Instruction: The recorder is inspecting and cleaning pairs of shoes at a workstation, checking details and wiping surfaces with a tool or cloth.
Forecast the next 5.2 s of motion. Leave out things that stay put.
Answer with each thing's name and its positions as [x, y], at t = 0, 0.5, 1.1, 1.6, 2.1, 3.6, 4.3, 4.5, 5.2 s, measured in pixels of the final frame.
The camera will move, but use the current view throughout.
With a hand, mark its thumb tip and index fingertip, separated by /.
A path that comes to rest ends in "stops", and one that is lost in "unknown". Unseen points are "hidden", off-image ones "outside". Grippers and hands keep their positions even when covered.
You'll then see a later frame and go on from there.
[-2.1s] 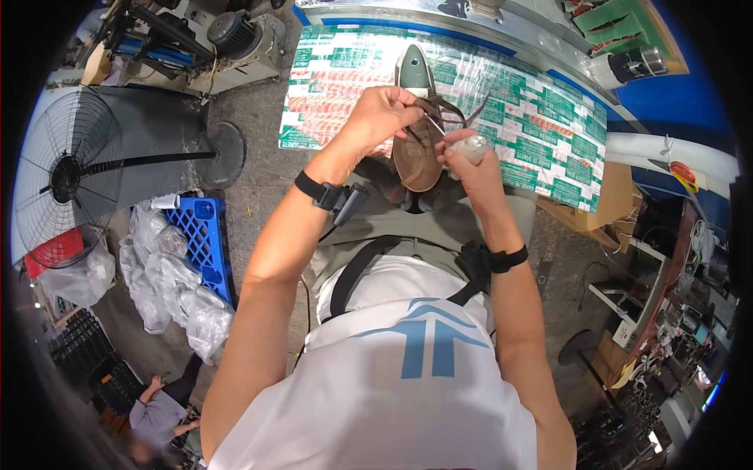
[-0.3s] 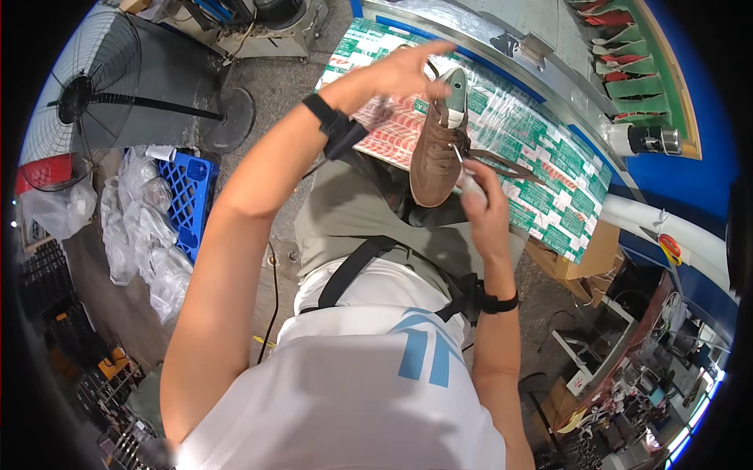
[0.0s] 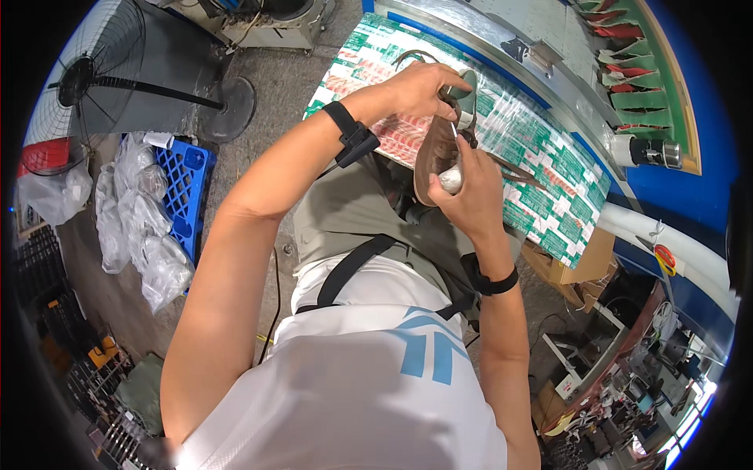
brown suede shoe with loose laces: [441, 139] [441, 142] [448, 125] [426, 136] [445, 142] stops
white-handled hook tool: [451, 174] [456, 165] [398, 222] [465, 186] [465, 186] [461, 210] [485, 219] [481, 211] [452, 188]
left hand: [451, 118]/[471, 89] [458, 115]/[464, 88] [461, 152]/[485, 138] [412, 30]/[405, 19] [457, 111]/[469, 75] [459, 115]/[468, 83] stops
right hand: [434, 181]/[461, 139] [442, 163]/[449, 142] [385, 228]/[403, 183] [460, 200]/[471, 167] [447, 186]/[476, 151] [445, 209]/[475, 171] [467, 216]/[490, 188] [461, 211]/[485, 176] [431, 194]/[455, 156]

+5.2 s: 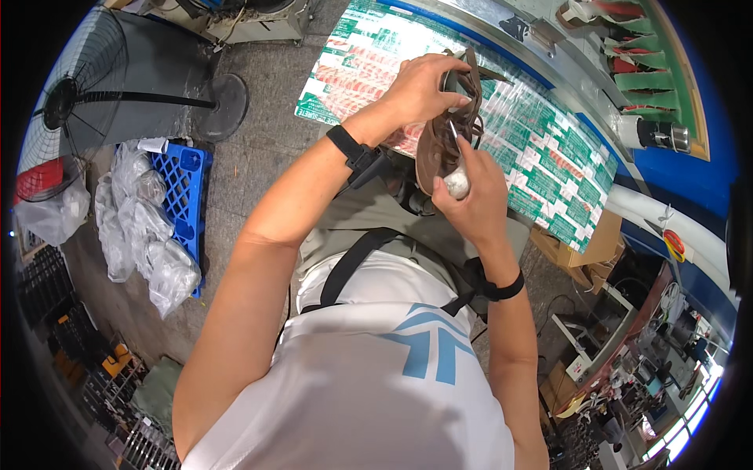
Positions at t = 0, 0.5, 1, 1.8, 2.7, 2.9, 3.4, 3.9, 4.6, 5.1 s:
brown suede shoe with loose laces: [446, 129] [445, 129] [449, 126] [445, 110] outside outside stops
white-handled hook tool: [456, 179] [464, 171] [413, 200] [531, 188] [531, 188] [531, 188] [524, 172] [530, 174] stops
left hand: [465, 102]/[467, 70] [463, 101]/[465, 71] [460, 104]/[461, 72] [373, 74]/[359, 45] [373, 75]/[358, 46] [377, 73]/[364, 44] [355, 72]/[343, 44] [367, 72]/[354, 43] stops
right hand: [434, 186]/[458, 144] [443, 176]/[461, 139] [399, 209]/[409, 161] [429, 131]/[479, 111] outside [543, 83]/[554, 64] [536, 165]/[537, 156] [545, 167]/[541, 159] stops

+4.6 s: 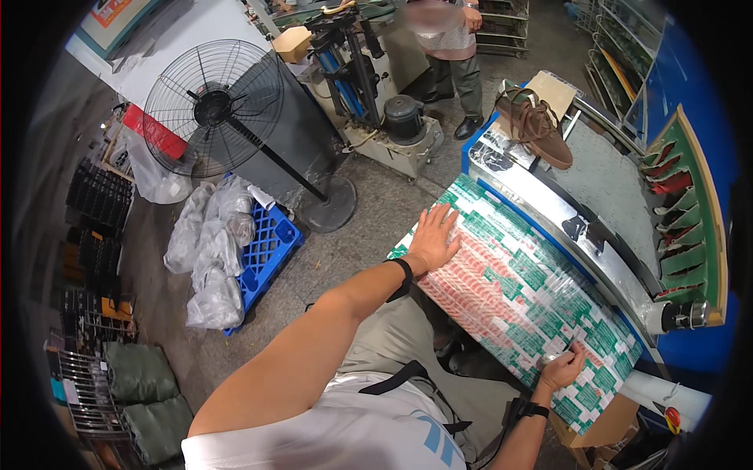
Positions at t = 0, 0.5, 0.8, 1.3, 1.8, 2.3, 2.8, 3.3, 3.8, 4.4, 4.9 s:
right hand: [573, 352]/[574, 345] [573, 351]/[574, 345] [573, 352]/[574, 345] [572, 352]/[573, 345] [573, 353]/[574, 345] [573, 352]/[574, 345] [573, 353]/[574, 345] [572, 352]/[573, 345] [573, 352]/[573, 345] [571, 351]/[573, 343] [602, 310]/[610, 302]

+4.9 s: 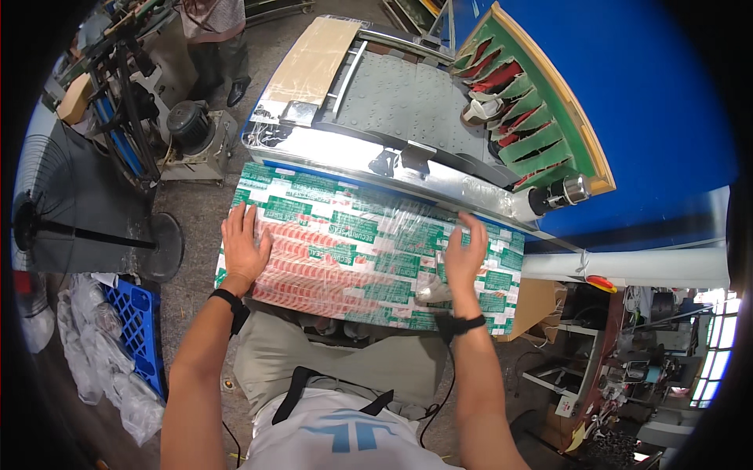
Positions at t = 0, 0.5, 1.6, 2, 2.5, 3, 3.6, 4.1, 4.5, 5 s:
brown sneaker with white lining: [481, 110] [481, 110] [481, 110] [481, 110] [481, 110] [434, 104] [340, 46] [319, 61] stops
brown sneaker with white lining: hidden hidden hidden hidden [482, 93] [465, 109] [365, 81] [320, 91] stops
black lace-up shoe: hidden hidden [509, 145] [501, 151] [489, 149] [499, 137] [499, 137] [499, 137] [491, 147] [471, 125]
right hand: [458, 228]/[462, 216] [490, 135]/[498, 126] [530, 109]/[532, 111] [514, 132]/[524, 128] [494, 137]/[491, 125] [444, 141]/[439, 112] [349, 33]/[349, 41] [348, 46]/[360, 41] [505, 135]/[525, 140] [458, 126]/[484, 128]

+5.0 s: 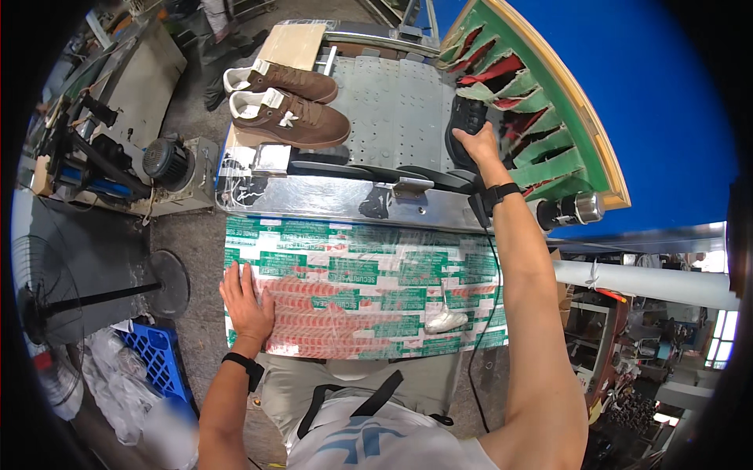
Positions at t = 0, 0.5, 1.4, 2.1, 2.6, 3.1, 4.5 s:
white-handled hook tool: [445, 317] [445, 317] [436, 319] [398, 377] [374, 364] [353, 380] [406, 403]
black lace-up shoe: [467, 129] [459, 137] [350, 330] [353, 331] [353, 325] [348, 318] [348, 325]
left hand: [263, 293]/[245, 266] [266, 292]/[247, 268] [330, 307]/[319, 303] [330, 286]/[308, 262] [358, 307]/[339, 270] [359, 319]/[338, 273] [349, 312]/[322, 264]
right hand: [453, 130]/[480, 127] [467, 150]/[461, 146] [425, 318]/[434, 301] [407, 359]/[377, 338] [360, 372]/[363, 332] [340, 386]/[343, 346] [397, 413]/[392, 372]

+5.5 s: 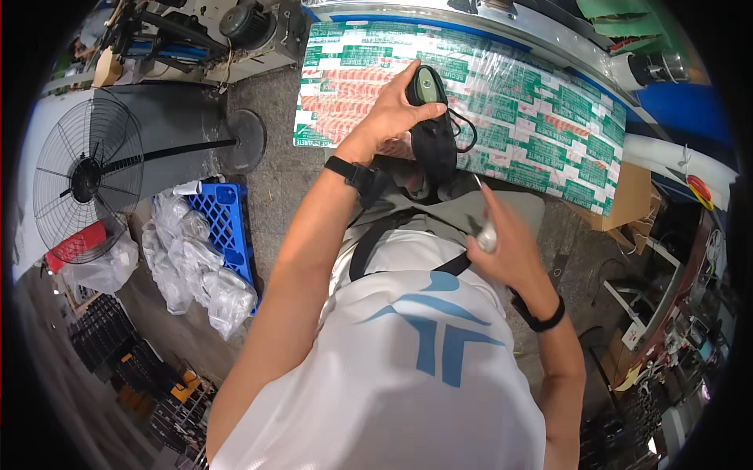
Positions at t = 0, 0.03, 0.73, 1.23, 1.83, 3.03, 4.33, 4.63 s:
white-handled hook tool: [486, 234] [479, 226] [442, 173] [424, 192] [508, 151] [514, 128] [514, 128] [513, 147]
black lace-up shoe: hidden hidden hidden hidden outside outside outside [454, 102]
left hand: [444, 111]/[418, 62] [443, 111]/[418, 62] [447, 112]/[421, 63] [447, 115]/[422, 64] [406, 78]/[391, 60] [356, 78]/[331, 56] [359, 75]/[339, 55] [452, 136]/[425, 99]
right hand: [470, 241]/[485, 187] [465, 235]/[479, 181] [427, 182]/[440, 133] [409, 200]/[421, 149] [499, 147]/[520, 111] outside [505, 126]/[499, 96] [503, 148]/[526, 122]

